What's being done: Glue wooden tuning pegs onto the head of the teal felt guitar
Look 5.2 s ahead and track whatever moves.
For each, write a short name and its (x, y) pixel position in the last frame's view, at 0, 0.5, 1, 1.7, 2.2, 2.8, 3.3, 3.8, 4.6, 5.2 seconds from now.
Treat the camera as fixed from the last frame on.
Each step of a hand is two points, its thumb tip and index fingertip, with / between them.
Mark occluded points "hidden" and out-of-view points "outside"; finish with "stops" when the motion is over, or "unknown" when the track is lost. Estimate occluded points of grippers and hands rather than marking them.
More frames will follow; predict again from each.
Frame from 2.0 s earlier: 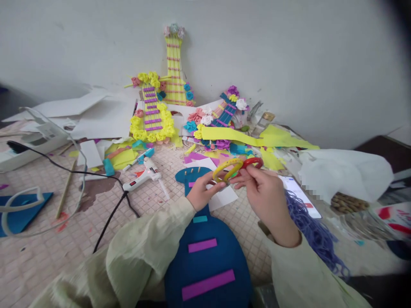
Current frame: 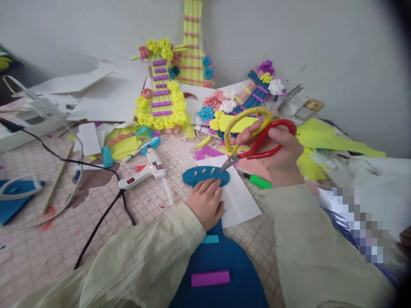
red and yellow scissors: (249, 142) (248, 144) (248, 144) (247, 145) (244, 146) (258, 139) (250, 144) (244, 148) (284, 157) (268, 163)
right hand: (272, 131)/(257, 131) (273, 133)/(258, 136) (274, 135)/(254, 136) (273, 135)/(254, 137) (267, 138)/(251, 139) (290, 128)/(266, 130) (278, 133)/(256, 135) (267, 139)/(247, 140) (303, 144)/(293, 143) (271, 199)/(265, 199)

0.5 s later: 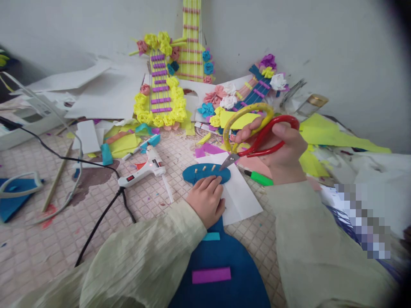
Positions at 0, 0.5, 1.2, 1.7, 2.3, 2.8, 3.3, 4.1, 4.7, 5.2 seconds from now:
red and yellow scissors: (249, 139) (250, 140) (248, 141) (245, 142) (259, 135) (251, 140) (245, 144) (286, 153) (269, 160) (269, 160)
right hand: (276, 128)/(260, 131) (276, 130)/(256, 131) (276, 129)/(256, 132) (269, 132)/(252, 134) (294, 121)/(268, 125) (281, 127)/(258, 130) (269, 134)/(248, 136) (306, 140)/(296, 139) (272, 196)/(266, 196) (275, 189)/(272, 190)

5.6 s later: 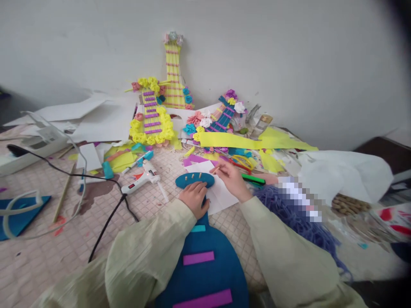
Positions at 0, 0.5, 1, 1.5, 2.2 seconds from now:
small wooden peg: (214, 169) (205, 175) stops
right hand: (216, 171)/(214, 169) (208, 175)/(204, 176) (207, 176)/(201, 174) (206, 177)/(201, 179) (210, 175)/(205, 171)

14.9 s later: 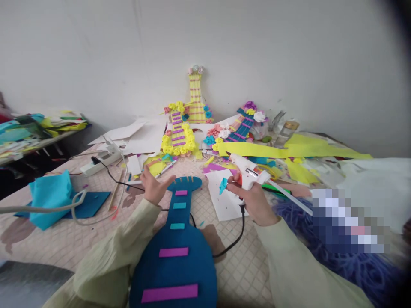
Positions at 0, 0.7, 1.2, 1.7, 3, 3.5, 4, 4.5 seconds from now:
white hot glue gun: (249, 173) (248, 178) (246, 179) (243, 184) (240, 186) (238, 187) (239, 186) (242, 186)
small turquoise felt scrap: (223, 185) (221, 197) (222, 200) (224, 202) (224, 202) (222, 204) stops
right hand: (228, 185)/(236, 179) (230, 189)/(236, 186) (227, 194)/(233, 189) (225, 195)/(231, 192) stops

